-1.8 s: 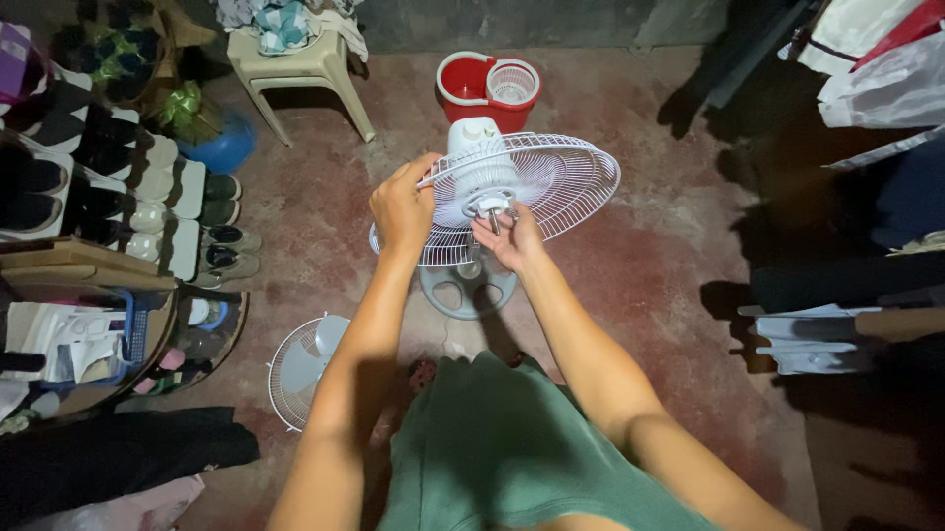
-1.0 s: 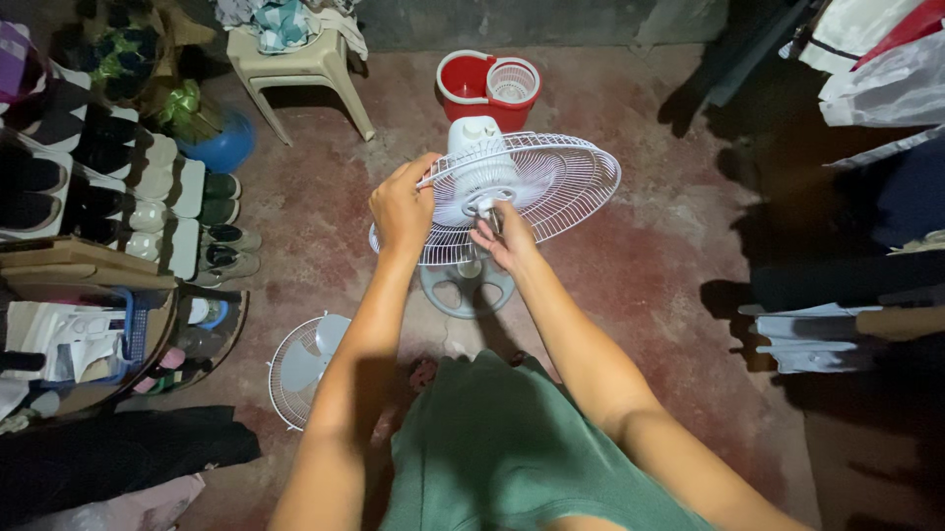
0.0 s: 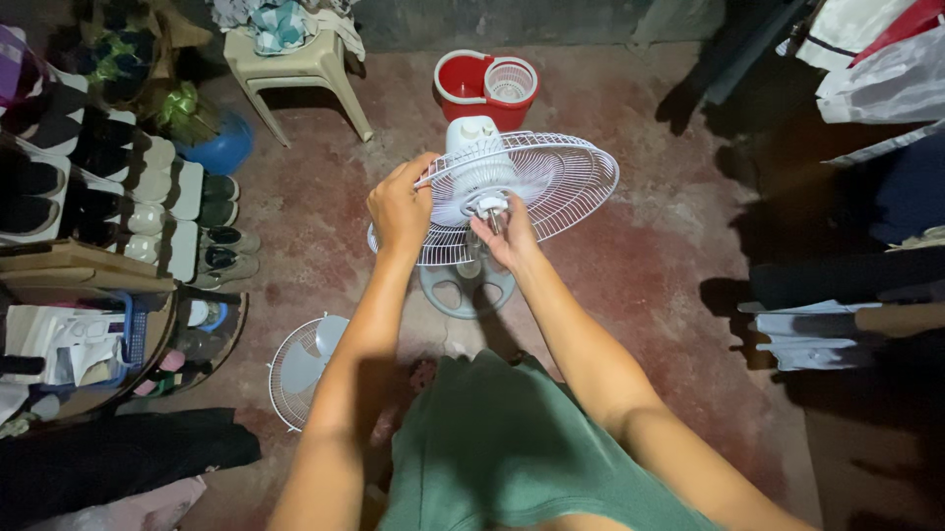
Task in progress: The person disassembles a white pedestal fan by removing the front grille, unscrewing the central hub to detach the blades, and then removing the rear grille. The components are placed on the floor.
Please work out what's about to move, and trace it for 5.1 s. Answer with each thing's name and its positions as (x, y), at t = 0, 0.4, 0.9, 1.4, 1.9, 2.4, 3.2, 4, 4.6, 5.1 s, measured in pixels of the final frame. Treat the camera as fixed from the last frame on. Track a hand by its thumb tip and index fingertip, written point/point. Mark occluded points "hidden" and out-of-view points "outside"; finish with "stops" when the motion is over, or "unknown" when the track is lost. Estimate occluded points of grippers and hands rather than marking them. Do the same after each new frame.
white wire rear fan grille: (493, 196) (494, 196) (495, 196) (494, 197) (495, 197) (495, 195) (492, 194) (493, 200) (502, 259) (526, 346)
white plastic locking nut: (492, 207) (491, 206) (490, 207) (493, 208) (486, 209) (489, 207) (486, 208) (494, 230) (505, 303) (531, 381)
left hand: (425, 174)/(434, 156) (425, 174)/(434, 156) (425, 175)/(434, 156) (425, 177)/(433, 159) (424, 179)/(433, 159) (420, 187)/(426, 165) (416, 186)/(423, 166) (418, 190)/(425, 172) (423, 246)/(428, 229) (455, 343)/(449, 329)
right hand: (509, 196)/(491, 200) (513, 201)/(487, 208) (508, 200)/(493, 204) (508, 208)/(487, 210) (500, 204)/(495, 206) (501, 200)/(490, 204) (498, 200)/(487, 207) (503, 207)/(488, 218) (507, 280)/(498, 292) (524, 365)/(518, 364)

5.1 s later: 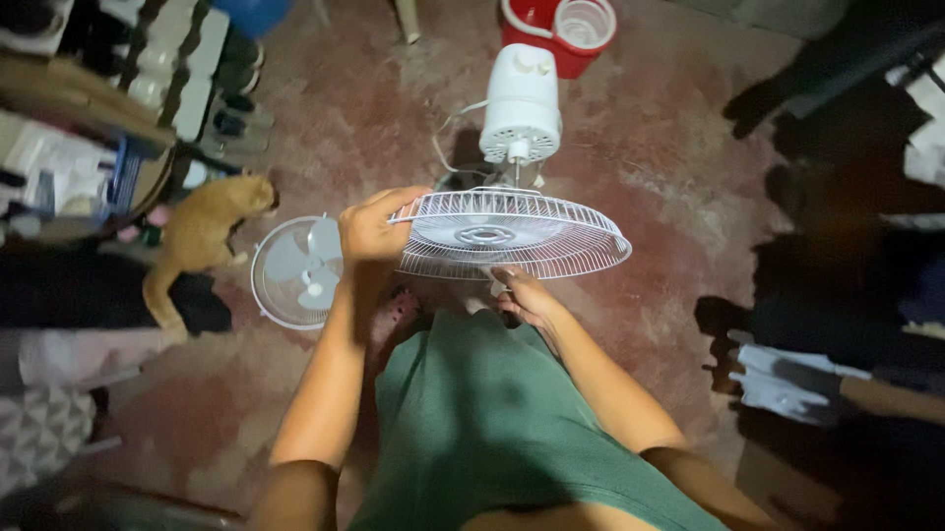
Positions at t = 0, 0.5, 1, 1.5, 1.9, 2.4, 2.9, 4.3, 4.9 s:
white wire rear fan grille: (499, 235) (405, 271) (300, 314) (281, 307) (291, 316) (302, 311) (296, 309) stops
white plastic locking nut: (502, 291) (465, 311) (365, 329) (319, 310) (320, 314) (324, 315) (326, 320) stops
left hand: (424, 210)/(421, 193) (293, 327)/(285, 311) (201, 432)/(213, 431) (232, 403)/(247, 400) (254, 384)/(264, 378) (258, 372)/(266, 370) (264, 375)/(271, 373) (377, 322)/(378, 323) (371, 322)/(372, 322)
right hand: (500, 273)/(494, 271) (457, 300)/(453, 299) (328, 333)/(335, 330) (284, 321)/(290, 313) (300, 319)/(301, 310) (304, 318)/(306, 313) (313, 324)/(312, 318) (477, 342)/(477, 348) (510, 332)/(511, 335)

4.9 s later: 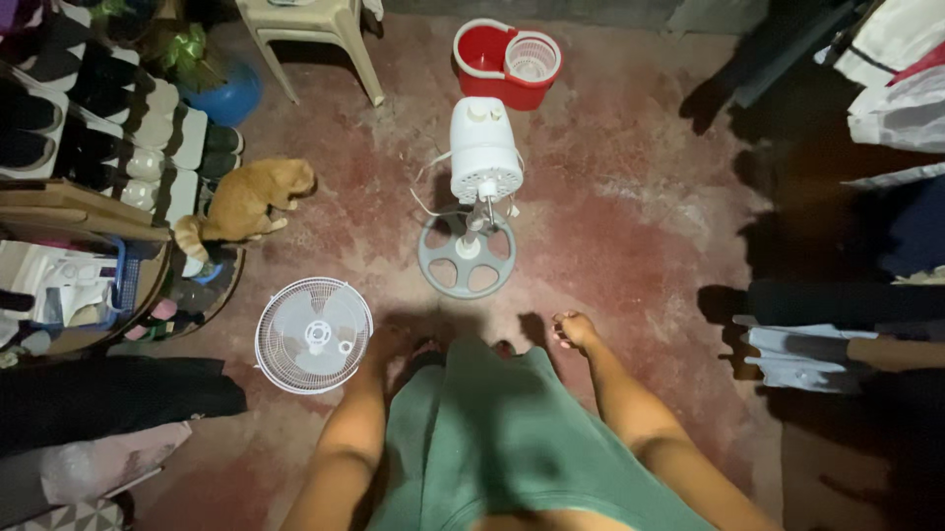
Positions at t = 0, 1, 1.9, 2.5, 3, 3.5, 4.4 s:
white wire rear fan grille: (314, 335) (314, 335) (314, 335) (314, 335) (314, 335) (314, 335) (329, 353)
white plastic locking nut: (345, 347) (345, 347) (345, 347) (345, 347) (345, 347) (345, 347) (356, 365)
left hand: (414, 325)/(414, 326) (401, 340)/(401, 341) (402, 354)/(403, 351) (402, 464)/(407, 467) (368, 510)/(374, 512) (321, 471)/(333, 474) (283, 405)/(288, 407)
right hand: (549, 311)/(549, 315) (538, 325)/(537, 329) (537, 323)/(537, 327) (458, 337)/(464, 336) (407, 403)/(411, 401) (360, 381)/(359, 381) (353, 371)/(333, 361)

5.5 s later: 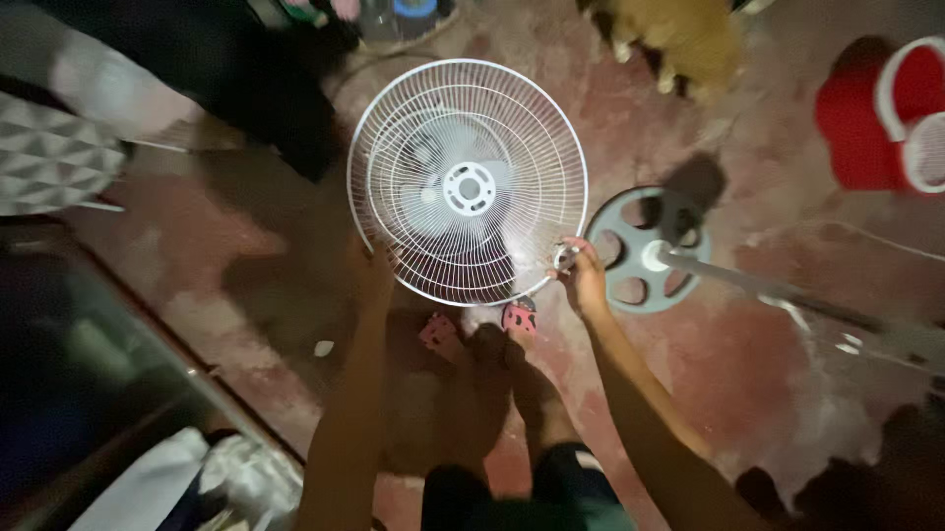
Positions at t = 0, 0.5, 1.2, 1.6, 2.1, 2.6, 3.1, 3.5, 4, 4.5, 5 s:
white wire rear fan grille: (468, 184) (511, 212) (780, 263) outside outside outside outside outside outside stops
white plastic locking nut: (565, 260) (632, 290) (808, 437) (929, 471) outside outside outside outside outside outside outside
left hand: (380, 229)/(365, 214) (375, 271)/(368, 243) (766, 284)/(800, 229) outside outside outside outside outside outside outside outside
right hand: (570, 253)/(566, 238) (637, 291)/(642, 273) (840, 464)/(833, 466) outside outside outside outside outside outside outside outside

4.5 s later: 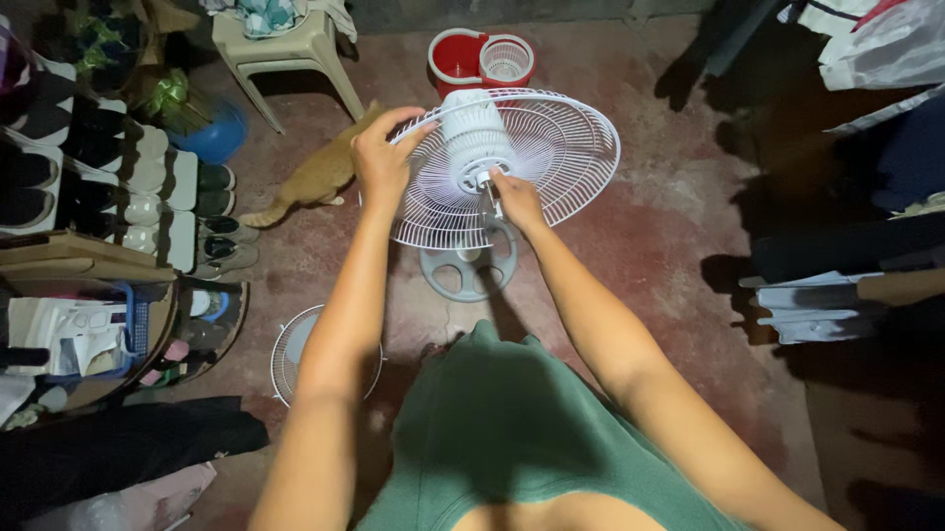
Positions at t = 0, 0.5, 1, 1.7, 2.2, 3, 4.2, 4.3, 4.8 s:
white plastic locking nut: (498, 208) (493, 201) (502, 191) (509, 189) (514, 187) (512, 188) (499, 216) stops
left hand: (431, 126)/(417, 116) (426, 145)/(414, 125) (422, 109)/(432, 109) (463, 134)/(455, 93) (468, 148)/(458, 95) (468, 145)/(459, 90) (435, 148)/(441, 122) stops

